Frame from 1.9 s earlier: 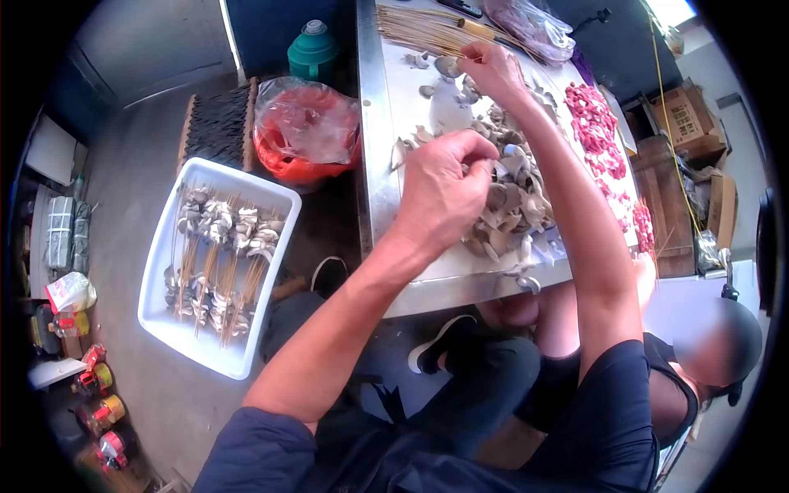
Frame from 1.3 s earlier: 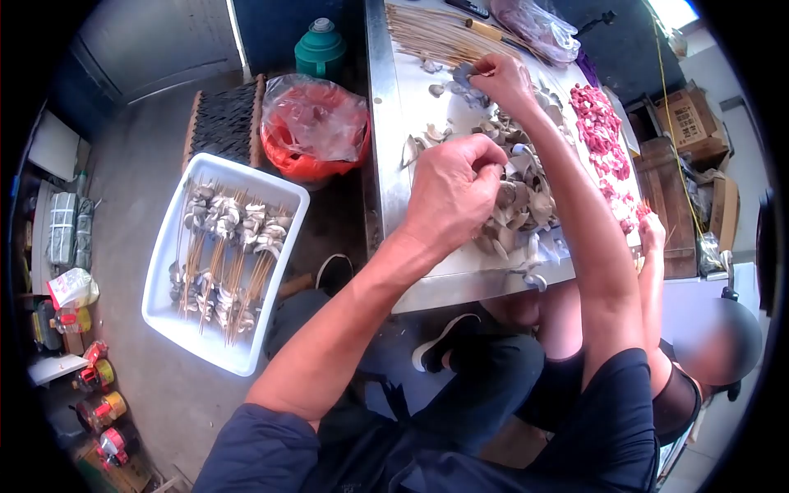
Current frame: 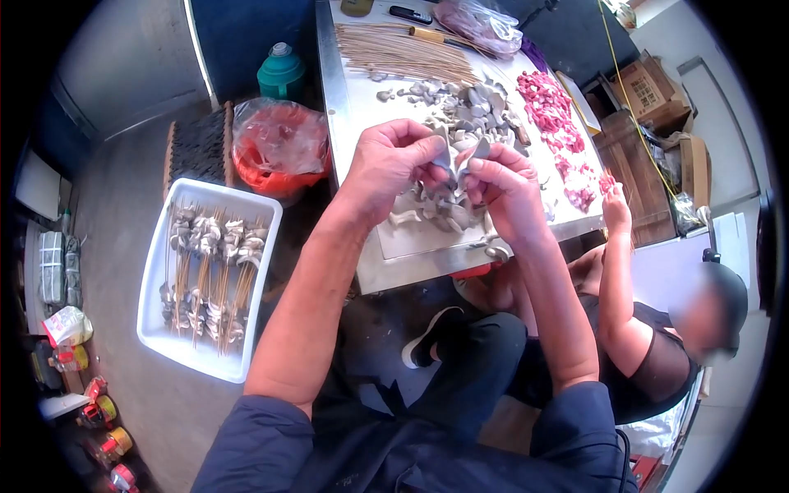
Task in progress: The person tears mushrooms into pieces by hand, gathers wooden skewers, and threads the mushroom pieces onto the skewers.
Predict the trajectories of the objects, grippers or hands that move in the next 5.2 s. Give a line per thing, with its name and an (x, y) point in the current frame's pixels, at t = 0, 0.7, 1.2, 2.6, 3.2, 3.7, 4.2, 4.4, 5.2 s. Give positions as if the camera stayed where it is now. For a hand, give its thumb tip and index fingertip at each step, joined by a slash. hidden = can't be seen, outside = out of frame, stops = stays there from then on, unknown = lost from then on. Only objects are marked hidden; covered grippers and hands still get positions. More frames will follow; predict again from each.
small gray oyster mushroom: hidden hidden (423, 89) (429, 124) (449, 137) hidden hidden hidden hidden
left hand: (446, 144)/(446, 146) (424, 134)/(430, 130) (427, 144)/(431, 139) (420, 115)/(417, 114) (432, 125)/(431, 124) (441, 136)/(447, 128) (430, 136)/(432, 134) (431, 136)/(433, 135) (422, 131)/(427, 129)
right hand: (475, 161)/(472, 154) (459, 95)/(456, 91) (428, 91)/(430, 86) (441, 129)/(429, 121) (461, 141)/(457, 136) (512, 116)/(509, 112) (477, 121)/(485, 114) (473, 116)/(477, 115) (463, 110)/(468, 105)

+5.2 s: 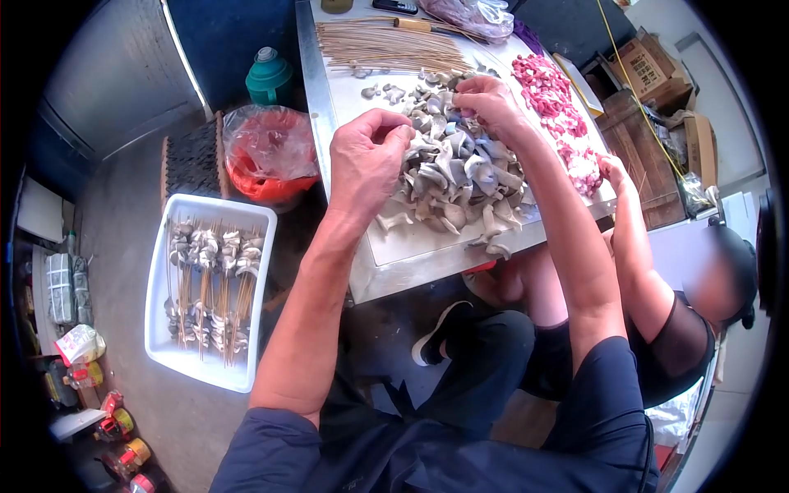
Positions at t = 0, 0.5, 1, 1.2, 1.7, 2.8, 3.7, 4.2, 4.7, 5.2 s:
large gray oyster mushroom: hidden hidden hidden hidden (446, 91) (395, 116) (452, 127) (428, 123) hidden hidden
left hand: (405, 128)/(411, 125) (407, 128)/(413, 124) (407, 124)/(409, 119) (409, 126)/(413, 120) (410, 111)/(404, 101) (397, 106)/(401, 106) (434, 135)/(427, 127) (435, 132)/(433, 113) (424, 133)/(422, 117) (423, 129)/(422, 117)
right hand: (452, 100)/(458, 94) (455, 102)/(456, 102) (443, 94)/(451, 93) (437, 108)/(448, 106) (469, 86)/(466, 88) (470, 123)/(465, 119) (462, 129)/(462, 128) (505, 135)/(501, 124) (499, 97)/(502, 97) (505, 93)/(501, 92)

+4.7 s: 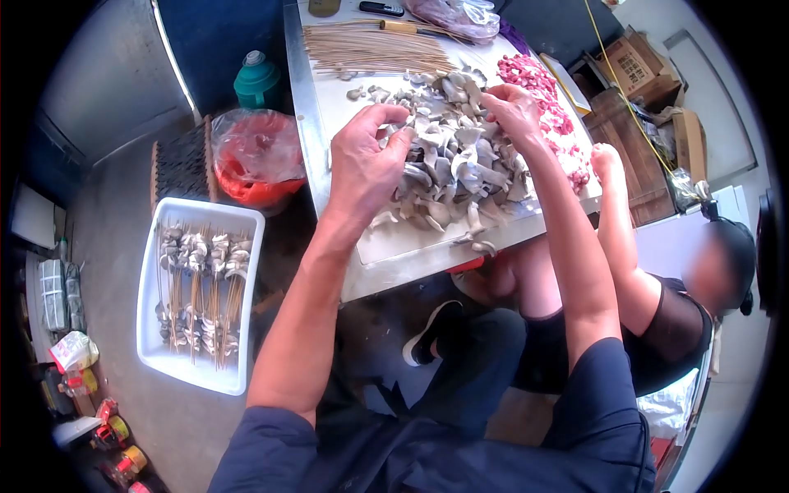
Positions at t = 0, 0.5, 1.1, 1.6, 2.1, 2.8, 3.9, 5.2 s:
gray oyster mushroom: hidden (485, 83) (431, 127) (474, 122) hidden hidden hidden hidden
broad gray oyster mushroom: hidden hidden hidden hidden hidden hidden (435, 112) (399, 112)
left hand: (407, 132)/(405, 117) (406, 128)/(405, 117) (418, 127)/(417, 128) (410, 125)/(410, 108) (408, 130)/(405, 109) (403, 130)/(407, 122) (425, 144)/(426, 97) (401, 113)/(405, 105)
right hand: (483, 96)/(487, 96) (488, 92)/(485, 91) (434, 126)/(430, 128) (474, 125)/(468, 122) (518, 104)/(519, 99) (495, 102)/(497, 104) (459, 104)/(455, 108) (468, 128)/(468, 113)

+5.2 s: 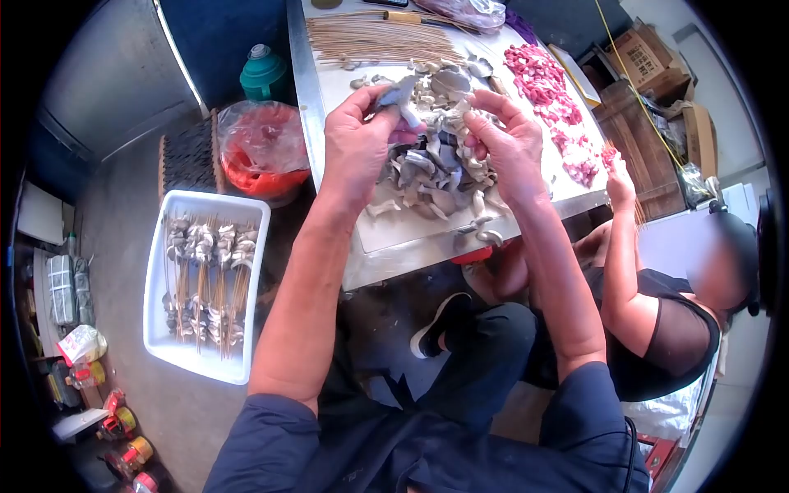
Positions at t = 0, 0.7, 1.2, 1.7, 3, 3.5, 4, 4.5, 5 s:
broad gray oyster mushroom: (399, 99) (439, 123) hidden hidden hidden hidden hidden hidden hidden
pale oyster mushroom: hidden hidden hidden hidden (497, 87) (449, 97) (433, 138) hidden hidden
left hand: (402, 99)/(406, 91) (426, 127)/(424, 126) (415, 123)/(430, 100) (398, 119)/(399, 93) (390, 106)/(393, 94) (419, 96)/(409, 82) (431, 120)/(431, 120) (420, 115)/(427, 98) (397, 112)/(403, 98)
right hand: (471, 114)/(471, 100) (457, 123)/(455, 114) (501, 87)/(501, 78) (489, 88)/(491, 84) (504, 89)/(502, 89) (476, 101)/(467, 100) (444, 129)/(436, 123) (496, 103)/(494, 97) (464, 73)/(474, 65)

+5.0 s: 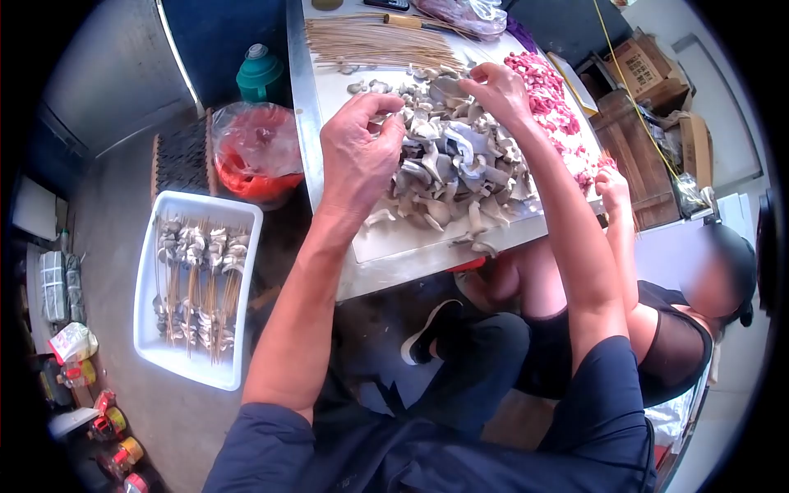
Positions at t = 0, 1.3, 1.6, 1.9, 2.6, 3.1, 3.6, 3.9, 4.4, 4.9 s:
large fan-shaped oyster mushroom: (449, 89) (405, 95) (397, 101) (410, 106) (415, 120) (409, 115) (431, 136) (439, 141) hidden hidden
left hand: (395, 120)/(402, 105) (388, 96)/(394, 94) (393, 100)/(392, 94) (413, 110)/(412, 109) (416, 117)/(420, 127) (414, 113)/(417, 111) (433, 140)/(430, 138) (443, 146)/(440, 142) (429, 139)/(442, 110) (401, 123)/(408, 106)
right hand: (463, 80)/(474, 73) (469, 96)/(464, 100) (468, 119)/(466, 115) (446, 129)/(441, 119) (439, 132)/(436, 129) (477, 117)/(471, 114) (442, 151)/(440, 144) (455, 144)/(450, 140) (509, 115)/(504, 110) (467, 78)/(471, 64)

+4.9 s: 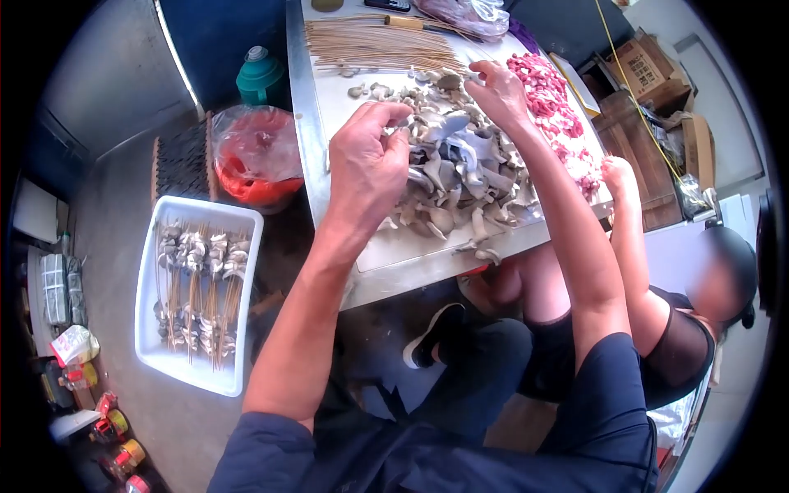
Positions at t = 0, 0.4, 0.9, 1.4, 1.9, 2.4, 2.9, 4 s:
small gray oyster mushroom: (449, 81) (450, 77) (428, 123) (440, 143) (498, 116) hidden hidden hidden
left hand: (403, 129)/(410, 112) (397, 121)/(399, 107) (433, 120)/(429, 100) (430, 129)/(429, 133) (436, 128)/(442, 117) (404, 121)/(407, 111) (403, 125)/(410, 116) (410, 111)/(414, 107)
right hand: (469, 81)/(474, 67) (461, 84)/(465, 77) (436, 125)/(434, 112) (440, 140)/(432, 128) (494, 110)/(487, 106) (476, 76)/(478, 70) (458, 76)/(453, 71) (485, 80)/(480, 76)

